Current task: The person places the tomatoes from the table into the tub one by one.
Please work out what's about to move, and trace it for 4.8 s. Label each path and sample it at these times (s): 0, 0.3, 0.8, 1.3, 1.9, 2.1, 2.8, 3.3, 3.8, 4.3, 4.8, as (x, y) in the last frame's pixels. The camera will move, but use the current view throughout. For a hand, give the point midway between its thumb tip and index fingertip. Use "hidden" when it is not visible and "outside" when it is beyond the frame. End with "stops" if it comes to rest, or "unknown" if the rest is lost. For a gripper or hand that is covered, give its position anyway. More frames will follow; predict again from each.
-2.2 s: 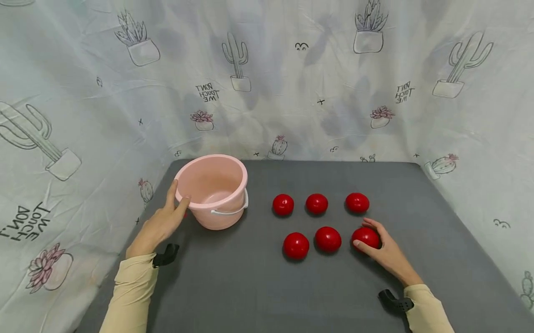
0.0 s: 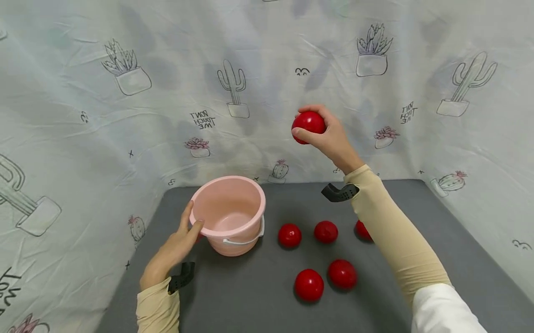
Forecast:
red tomato: (309, 127) (291, 118) (254, 125) (228, 151) (219, 171) (218, 177) (219, 200) (223, 205) (225, 205) (234, 228) (234, 228)
right hand: (295, 119) (279, 108) (244, 110) (215, 141) (207, 166) (204, 175) (204, 205) (210, 214) (210, 211) (204, 194) (281, 152)

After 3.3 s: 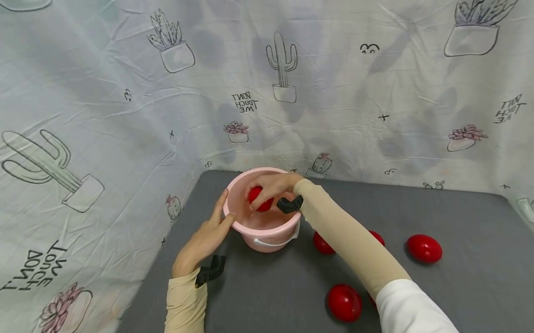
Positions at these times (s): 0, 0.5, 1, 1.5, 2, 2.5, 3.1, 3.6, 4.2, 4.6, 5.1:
red tomato: (260, 198) (262, 198) (269, 224) stops
right hand: (246, 206) (246, 204) (241, 186) (338, 153) (405, 262) (391, 282) (376, 290) (372, 292) (373, 292) stops

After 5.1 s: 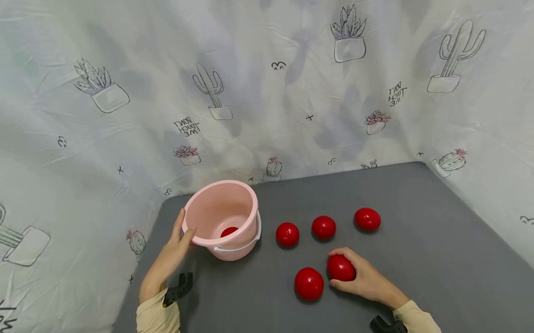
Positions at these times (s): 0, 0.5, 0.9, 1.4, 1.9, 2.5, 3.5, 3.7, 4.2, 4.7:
red tomato: (340, 268) (342, 268) (342, 265) (340, 249) (332, 212) (319, 164) (255, 129) (238, 130) (209, 153) (203, 175)
right hand: (328, 270) (328, 270) (328, 267) (328, 250) (320, 212) (307, 163) (245, 123) (227, 124) (198, 145) (193, 170)

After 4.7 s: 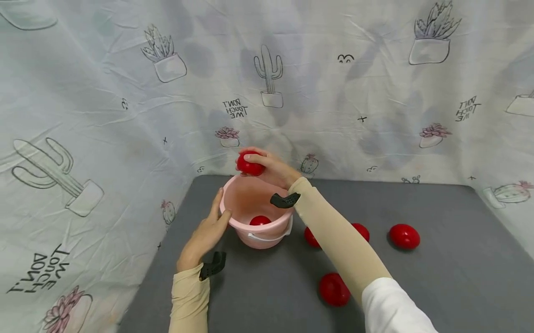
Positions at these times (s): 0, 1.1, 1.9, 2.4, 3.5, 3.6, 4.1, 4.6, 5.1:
red tomato: (251, 163) (255, 193) (255, 194) (255, 205) (263, 204) stops
red tomato: (335, 290) (335, 290) (335, 290) (335, 290) (335, 290) (335, 290) (335, 290) (335, 290) (340, 275)
right hand: (239, 155) (245, 199) (245, 199) (243, 197) (331, 187) (355, 201) (353, 258) (333, 269) (329, 275)

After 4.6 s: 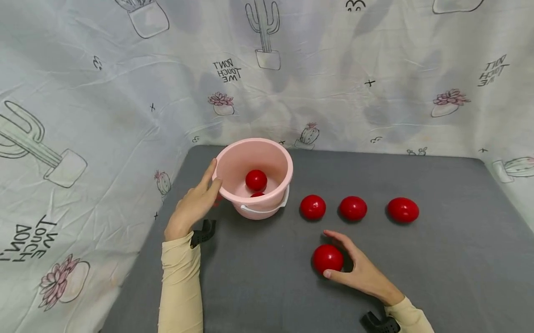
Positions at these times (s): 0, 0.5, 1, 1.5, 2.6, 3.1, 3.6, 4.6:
red tomato: (328, 260) (331, 259) (330, 260) (338, 251) (349, 164) (333, 109) (291, 90) (244, 129)
right hand: (324, 253) (319, 258) (315, 260) (323, 250) (333, 158) (315, 104) (278, 80) (236, 121)

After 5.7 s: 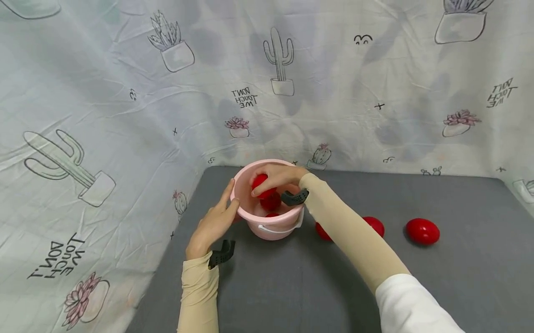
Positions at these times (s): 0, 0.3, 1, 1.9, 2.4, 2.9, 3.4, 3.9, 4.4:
red tomato: (264, 186) (266, 189) (261, 211) stops
right hand: (249, 191) (251, 194) (247, 191) (273, 144) (425, 161) (436, 211) (430, 218) (420, 220) (417, 220)

